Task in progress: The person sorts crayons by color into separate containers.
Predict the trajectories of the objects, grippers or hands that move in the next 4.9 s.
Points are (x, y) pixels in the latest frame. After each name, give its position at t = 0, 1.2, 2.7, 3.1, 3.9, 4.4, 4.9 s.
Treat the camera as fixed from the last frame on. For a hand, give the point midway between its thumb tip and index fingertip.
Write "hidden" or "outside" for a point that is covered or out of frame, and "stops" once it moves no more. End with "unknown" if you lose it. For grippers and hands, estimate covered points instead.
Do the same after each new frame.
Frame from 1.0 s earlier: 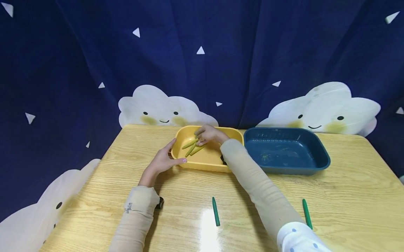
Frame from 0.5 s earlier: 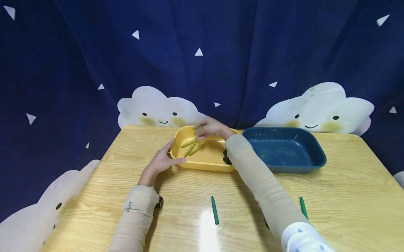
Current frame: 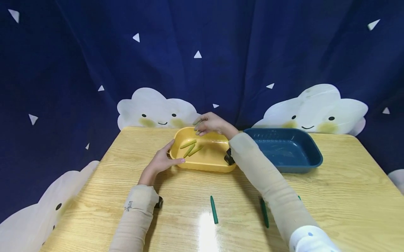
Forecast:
left hand: (181, 149) (181, 149) (179, 151) (190, 154) (220, 183) (221, 198) (220, 203)
right hand: (197, 127) (226, 129) (296, 144) (310, 144) (313, 150) stops

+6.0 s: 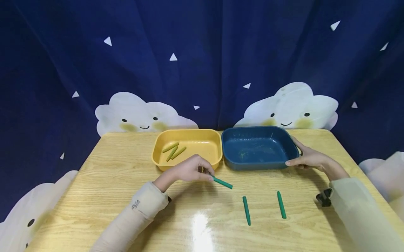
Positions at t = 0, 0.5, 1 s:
green crayon: (222, 183) (242, 147) (257, 129)
left hand: (215, 180) (235, 145) (252, 121)

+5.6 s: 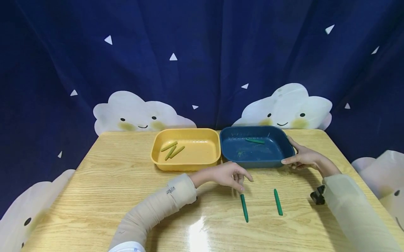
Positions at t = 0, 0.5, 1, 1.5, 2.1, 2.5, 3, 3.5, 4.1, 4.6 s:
green crayon: (244, 208) (244, 208) (244, 208) (245, 208) (251, 203) (256, 192) (259, 178) (256, 163) (250, 153) (252, 140)
left hand: (250, 186) (249, 195) (248, 201) (243, 202) (246, 198) (250, 188) (254, 175) (250, 161) (245, 151) (244, 140)

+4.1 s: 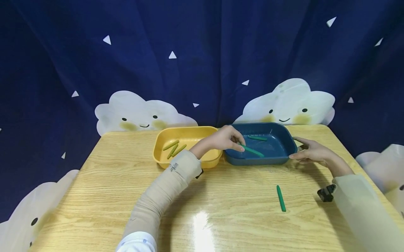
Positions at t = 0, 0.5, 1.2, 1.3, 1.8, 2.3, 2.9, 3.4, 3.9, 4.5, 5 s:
green crayon: (252, 150) (253, 137) (259, 121) (261, 118) (264, 118) (259, 131) (257, 143) (254, 146) stops
left hand: (246, 149) (246, 137) (254, 118) (255, 116) (258, 113) (255, 127) (253, 130) (256, 122) (257, 121) (260, 124) (266, 137)

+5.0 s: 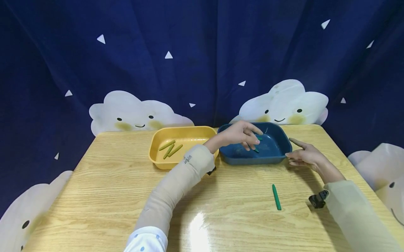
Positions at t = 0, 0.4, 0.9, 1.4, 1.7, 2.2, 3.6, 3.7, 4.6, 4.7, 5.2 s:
green crayon: (276, 197) (276, 197) (276, 197) (276, 197) (276, 197) (276, 197) (276, 185) (276, 183) (272, 153) (272, 150) (269, 138)
left hand: (262, 138) (268, 153) (273, 172) (277, 181) (278, 185) (275, 190) (269, 180) (269, 177) (266, 149) (266, 146) (264, 134)

